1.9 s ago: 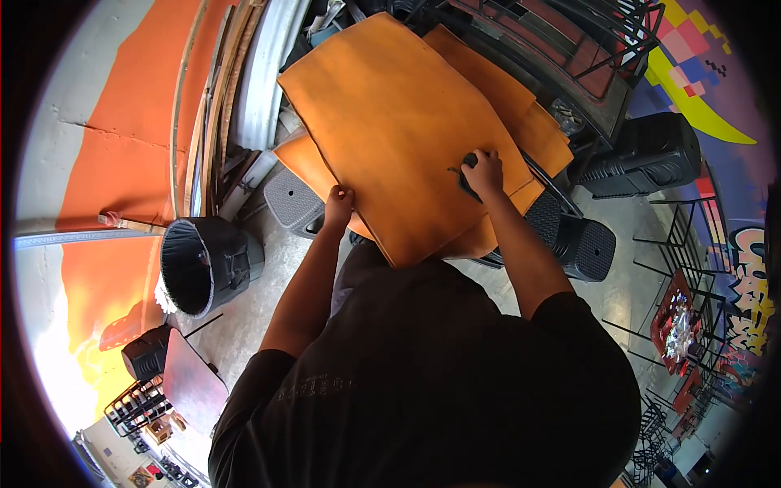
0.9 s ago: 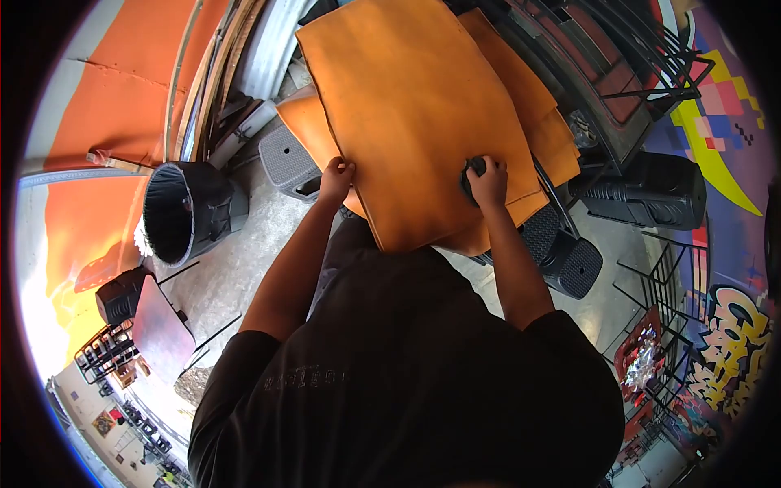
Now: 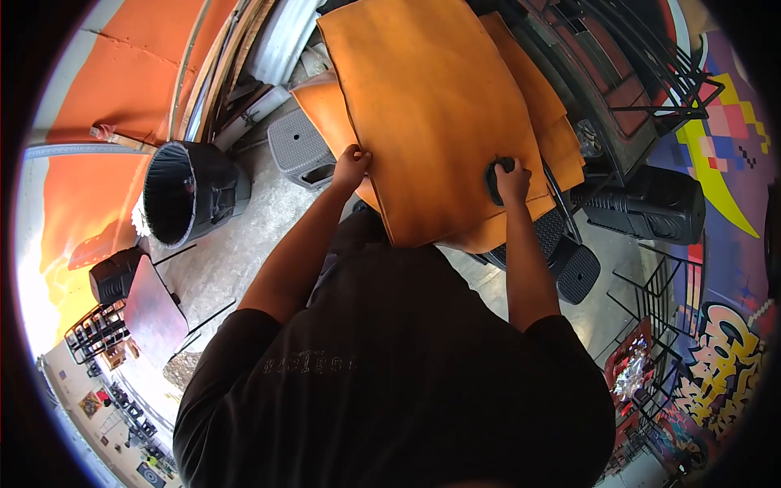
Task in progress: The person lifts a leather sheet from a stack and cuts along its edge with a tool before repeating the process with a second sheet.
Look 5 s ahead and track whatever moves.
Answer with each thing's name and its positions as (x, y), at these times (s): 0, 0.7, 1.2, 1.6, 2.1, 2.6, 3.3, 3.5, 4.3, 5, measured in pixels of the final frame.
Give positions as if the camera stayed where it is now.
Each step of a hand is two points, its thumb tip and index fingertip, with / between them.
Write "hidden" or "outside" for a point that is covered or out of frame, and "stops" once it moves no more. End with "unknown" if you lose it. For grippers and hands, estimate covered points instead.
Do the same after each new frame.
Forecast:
orange leather sheet: (426, 117) (419, 102) (411, 101) (410, 98) (407, 99) (408, 100) (409, 103) (410, 101) (413, 102) (423, 103)
black cloth rag: (498, 177) (380, 172) (405, 177) (385, 191) (379, 173) (403, 168) (426, 169) (398, 172) (401, 172) (441, 158)
right hand: (497, 165)/(514, 158) (376, 181)/(384, 166) (401, 179)/(408, 162) (380, 197)/(384, 180) (372, 180)/(378, 163) (397, 169)/(405, 153) (422, 165)/(432, 151) (394, 173)/(403, 157) (398, 170)/(408, 155) (441, 152)/(454, 140)

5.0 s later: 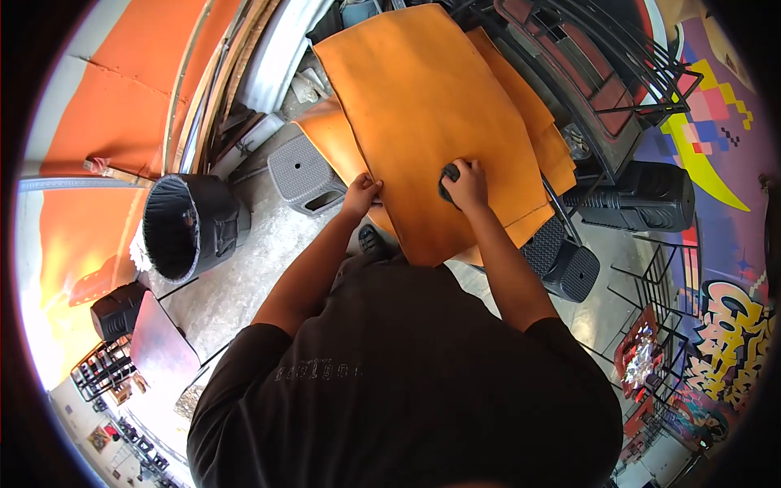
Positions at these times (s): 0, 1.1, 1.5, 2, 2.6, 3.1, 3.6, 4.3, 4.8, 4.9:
orange leather sheet: (428, 129) (436, 128) (427, 133) (424, 133) (417, 128) (412, 124) stops
black cloth rag: (449, 181) (456, 177) (513, 159) (500, 171) (399, 186) (404, 192) (422, 198) (410, 211) (382, 194) (387, 206)
right hand: (450, 175)/(460, 162) (455, 177)/(461, 162) (511, 149)/(522, 142) (499, 161)/(511, 153) (387, 204)/(397, 179) (395, 202)/(405, 180) (413, 200)/(422, 187) (404, 213)/(411, 201) (377, 201)/(383, 189) (381, 213)/(387, 199)

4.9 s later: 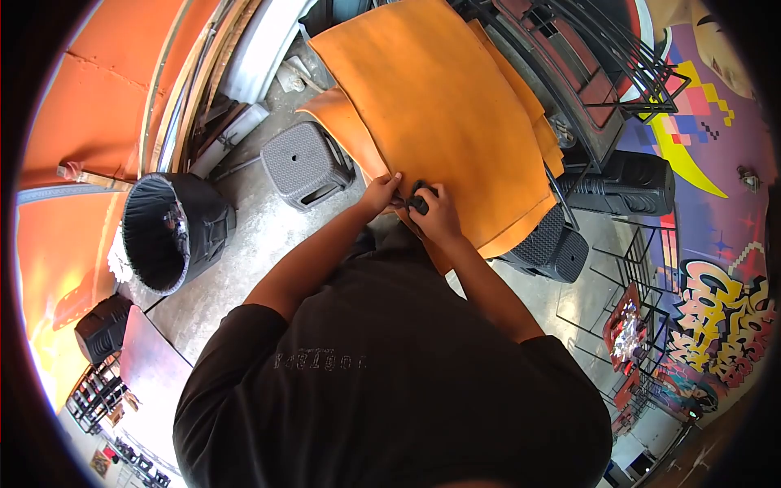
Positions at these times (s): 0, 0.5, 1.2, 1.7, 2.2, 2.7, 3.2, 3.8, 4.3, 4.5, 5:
orange leather sheet: (433, 118) (434, 119) (438, 123) (447, 122) (441, 122) (445, 122) (439, 124) (446, 128) (442, 122) (442, 121) (451, 124)
black cloth rag: (419, 200) (445, 176) (479, 168) (450, 186) (508, 155) (493, 162) (520, 142) (501, 174) (423, 205) (437, 199) (457, 181)
left hand: (399, 173)/(402, 186) (399, 173)/(403, 185) (399, 173)/(403, 184) (397, 174)/(398, 184) (393, 172)/(390, 182) (394, 174)/(394, 185) (394, 175)/(394, 185) (419, 193)/(419, 204) (409, 175)/(407, 191) stops
right hand: (413, 207)/(419, 193) (440, 172)/(448, 162) (478, 157)/(487, 150) (443, 187)/(450, 176) (509, 143)/(516, 140) (489, 158)/(496, 150) (521, 136)/(529, 128) (501, 162)/(506, 156) (420, 216)/(425, 201) (432, 199)/(439, 185) (455, 178)/(461, 165)

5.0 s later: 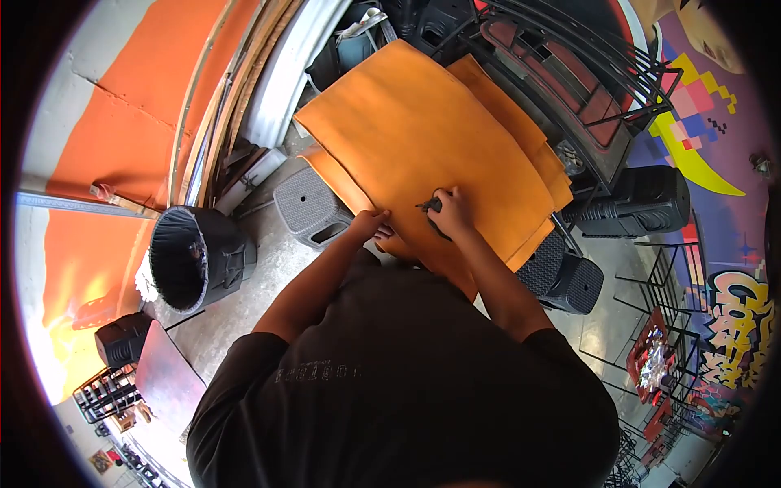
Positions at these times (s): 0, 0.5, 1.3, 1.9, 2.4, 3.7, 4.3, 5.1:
black cloth rag: (434, 212) (436, 214) (437, 203) (438, 195) (481, 165) (494, 144) (420, 188) (406, 206)
right hand: (432, 210)/(437, 197) (436, 210)/(440, 195) (436, 200)/(443, 186) (438, 201)/(443, 188) (481, 154)/(490, 147) (497, 132)/(508, 130) (419, 199)/(422, 185) (408, 213)/(409, 196)

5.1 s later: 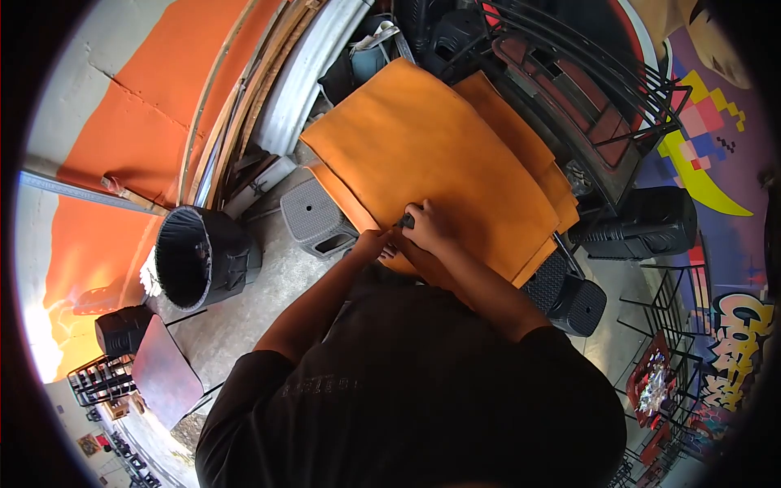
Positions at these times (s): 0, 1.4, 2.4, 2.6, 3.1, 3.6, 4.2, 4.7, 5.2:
orange leather sheet: (432, 174) (428, 181) (426, 177) (426, 176) (423, 174) (425, 172) (416, 171) (418, 173) (424, 173)
black cloth rag: (406, 222) (421, 209) (420, 214) (430, 217) (461, 184) (447, 195) (477, 163) (498, 163) (488, 194)
right hand: (407, 228)/(410, 212) (417, 215)/(423, 200) (416, 225)/(422, 210) (428, 211)/(433, 195) (461, 173)/(473, 165) (444, 195)/(453, 180) (477, 151)/(490, 147) (501, 153)/(517, 150) (489, 187)/(503, 180)

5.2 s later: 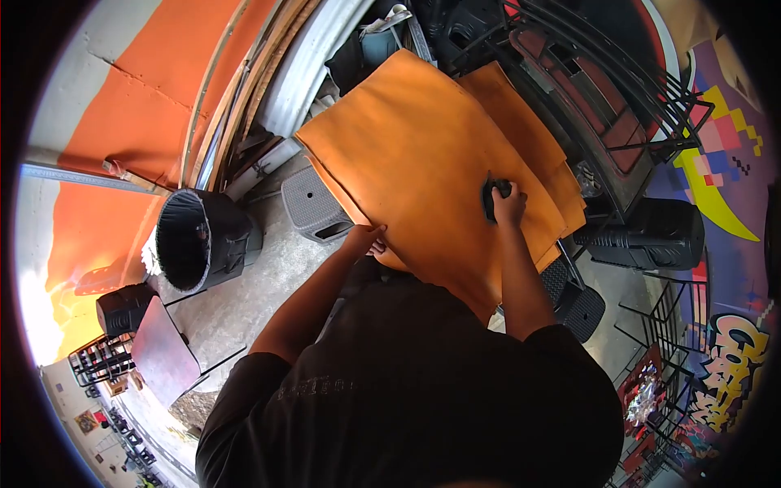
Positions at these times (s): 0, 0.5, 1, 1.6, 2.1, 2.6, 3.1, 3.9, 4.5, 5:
black cloth rag: (493, 196) (469, 220) (440, 215) (446, 211) (431, 238) (455, 199) (452, 242) (447, 240) (431, 225) (465, 188)
left hand: (385, 225)/(383, 243) (417, 236)/(411, 249) (407, 227)/(383, 183) unknown
right hand: (495, 189)/(510, 183) (473, 214)/(489, 196) (435, 228)/(440, 209) (444, 220)/(448, 207) (432, 248)/(432, 234) (449, 210)/(454, 196) (450, 247)/(454, 231) (445, 248)/(449, 231) (429, 236)/(434, 224) (466, 184)/(475, 173)

